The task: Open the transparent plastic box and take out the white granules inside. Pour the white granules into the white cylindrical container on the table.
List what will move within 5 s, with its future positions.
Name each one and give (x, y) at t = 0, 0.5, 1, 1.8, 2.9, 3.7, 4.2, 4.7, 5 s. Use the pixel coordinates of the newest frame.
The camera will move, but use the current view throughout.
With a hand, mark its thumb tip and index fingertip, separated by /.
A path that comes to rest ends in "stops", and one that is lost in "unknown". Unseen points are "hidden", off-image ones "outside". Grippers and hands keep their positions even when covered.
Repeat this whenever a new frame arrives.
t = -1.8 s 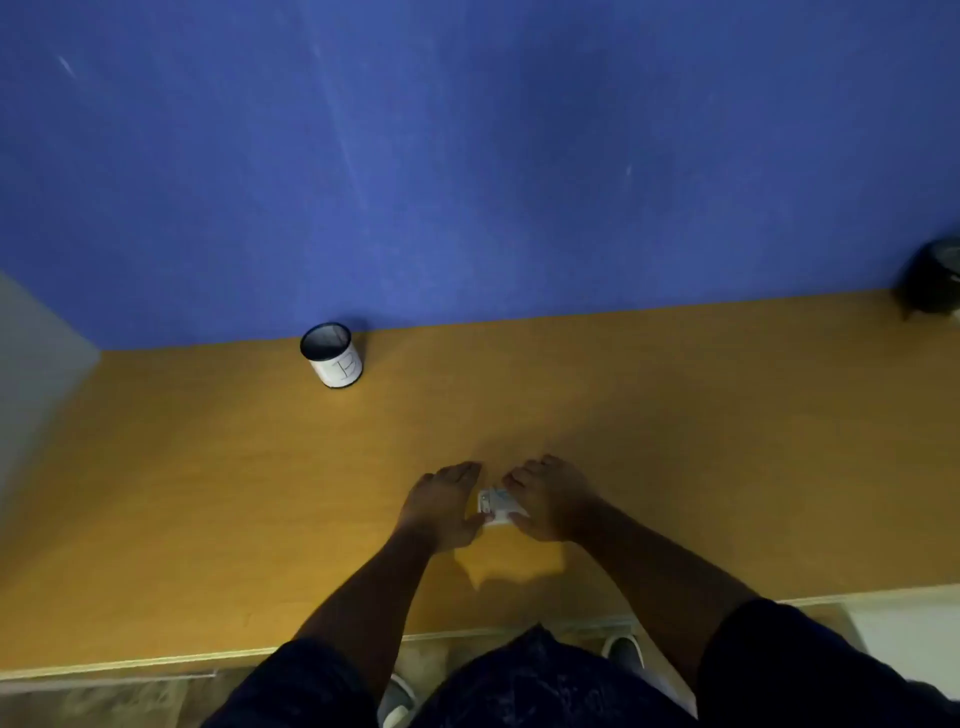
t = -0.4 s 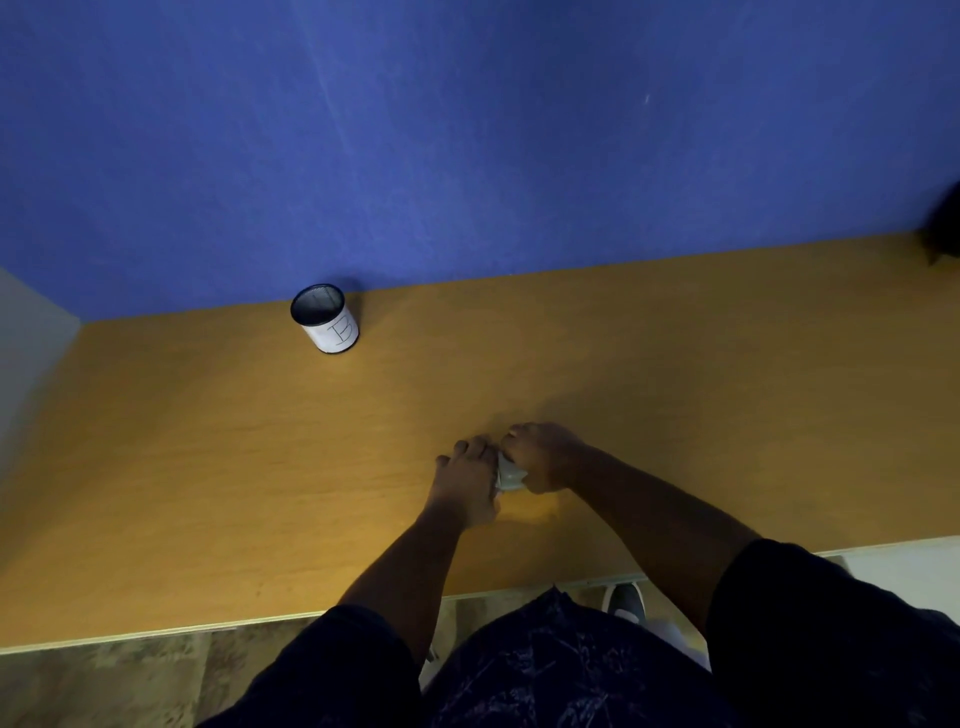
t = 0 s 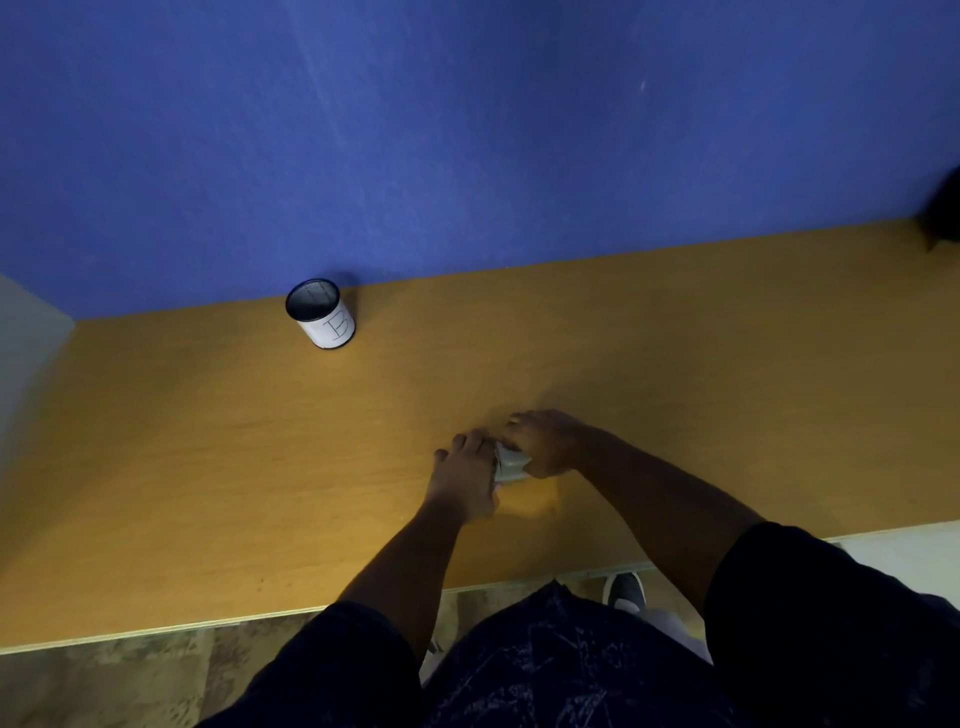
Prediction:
grey plastic lid (hole-punch top): (511, 461) (548, 420) (633, 434) stops
transparent plastic box: (510, 473) (518, 460) (518, 460) (518, 461) (503, 467) (505, 465) (466, 427) (405, 366) (357, 307)
white granules: hidden (516, 460) (516, 460) (516, 460) (503, 465) (506, 465) (470, 426) (411, 366) (361, 307)
left hand: (497, 489)/(490, 445) (495, 485)/(490, 441) (494, 488)/(489, 444) (496, 487)/(490, 442) (494, 487)/(490, 446) (490, 492)/(486, 438) (451, 452)/(446, 407) (397, 388)/(380, 345) (336, 345)/(300, 306)
right hand: (528, 463)/(510, 442) (552, 444)/(560, 416) (621, 420)/(648, 428) (616, 426)/(653, 424) (515, 461)/(512, 458) (511, 482)/(505, 447) (472, 446)/(469, 403) (411, 386)/(411, 347) (357, 327)/(364, 287)

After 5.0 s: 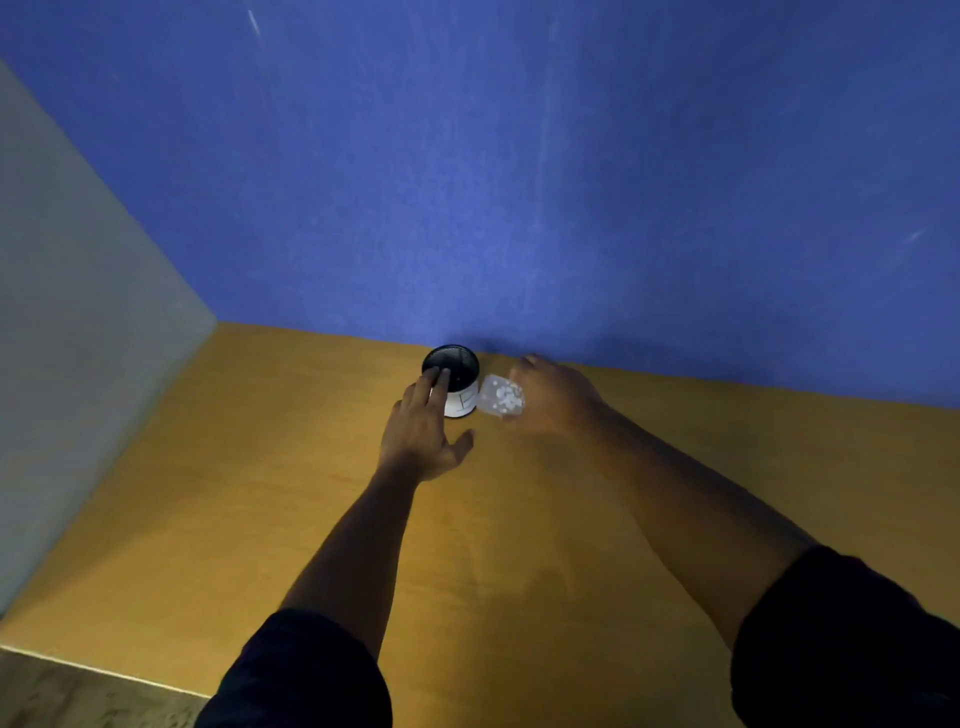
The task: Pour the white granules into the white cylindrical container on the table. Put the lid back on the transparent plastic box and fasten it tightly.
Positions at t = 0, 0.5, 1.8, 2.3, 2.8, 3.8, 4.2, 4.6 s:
grey plastic lid (hole-punch top): (812, 652) (812, 652) (812, 652) (812, 652) (812, 652) (807, 644) (807, 645) (669, 624)
transparent plastic box: (504, 396) (458, 369) (450, 358) (517, 420) (615, 584) (637, 627) (635, 624) (623, 628)
white granules: (509, 396) (460, 371) hidden hidden hidden hidden hidden hidden
left hand: (473, 432)/(443, 376) (460, 435)/(429, 378) (460, 441)/(427, 376) (504, 442)/(479, 397) (601, 614)/(587, 543) (617, 669)/(606, 598) (609, 659)/(598, 592) (607, 662)/(598, 596)
right hand: (502, 419)/(516, 375) (462, 379)/(467, 361) (456, 368)/(457, 354) (514, 444)/(517, 402) (625, 614)/(618, 557) (785, 634)/(830, 632) (783, 632)/(818, 658) (666, 653)/(673, 614)

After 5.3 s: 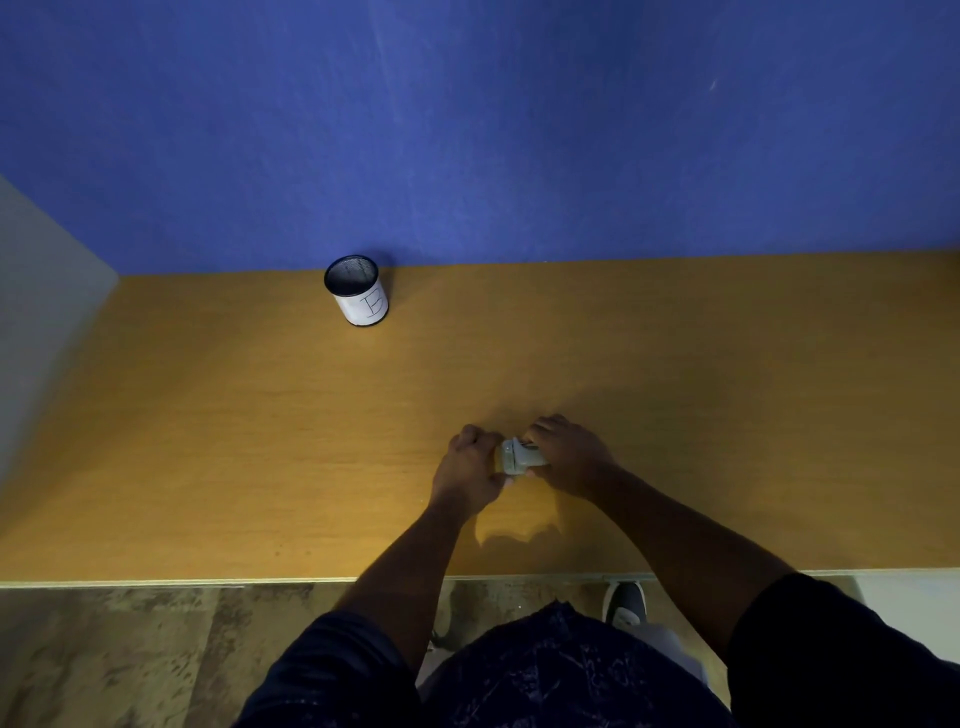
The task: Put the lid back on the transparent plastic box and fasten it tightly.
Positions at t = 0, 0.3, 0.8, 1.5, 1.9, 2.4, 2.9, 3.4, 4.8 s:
transparent plastic box: (513, 465) (513, 467) (512, 467) (533, 465) (533, 465) (531, 466) (533, 467) (529, 439) (520, 459)
left hand: (510, 484)/(501, 438) (512, 484)/(503, 439) (507, 482)/(502, 440) (508, 477)/(508, 441) (506, 479)/(510, 440) (507, 476)/(507, 435) (506, 485)/(506, 441) (490, 454)/(501, 435) (494, 456)/(492, 450)
right hand: (530, 472)/(527, 440) (533, 471)/(526, 438) (527, 472)/(521, 440) (564, 470)/(554, 439) (566, 468)/(558, 443) (555, 468)/(552, 436) (559, 480)/(555, 428) (570, 452)/(554, 439) (558, 443)/(546, 443)

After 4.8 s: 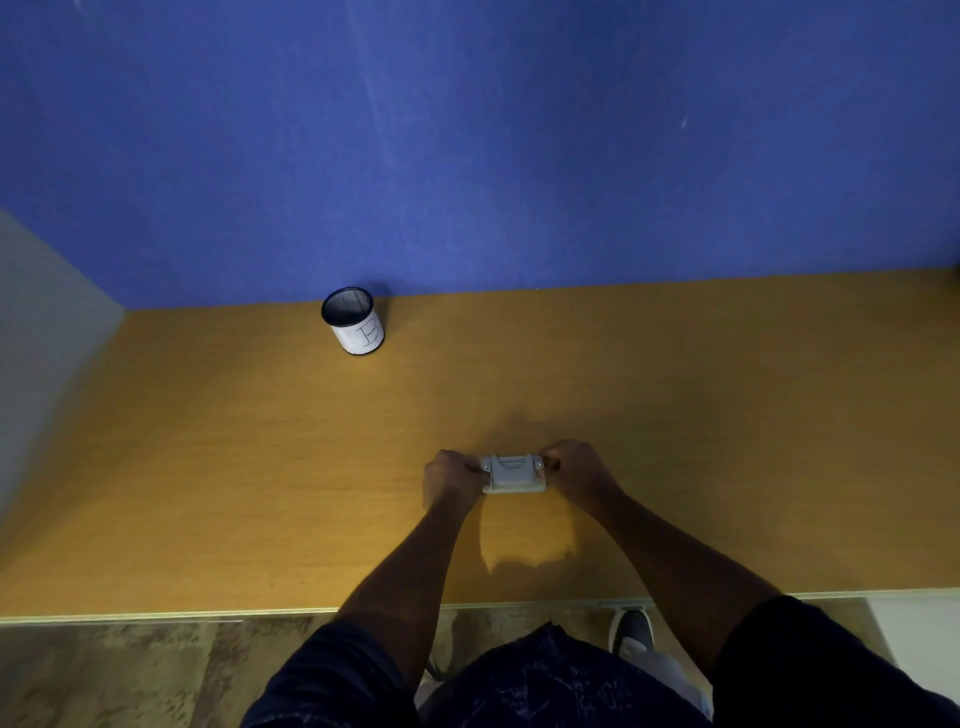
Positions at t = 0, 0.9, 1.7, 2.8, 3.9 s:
grey plastic lid (hole-punch top): (513, 473) (511, 466) (513, 433) (509, 456) (512, 472)
transparent plastic box: (513, 483) (512, 478) (511, 445) (509, 456) (512, 474)
left hand: (486, 481)/(485, 475) (485, 477)/(482, 471) (485, 423)/(481, 454) (487, 473)/(481, 455) (504, 505)/(488, 486)
right hand: (550, 467)/(538, 466) (546, 472)/(542, 456) (529, 450)/(544, 474) (529, 462)/(532, 449) (534, 489)/(535, 472)

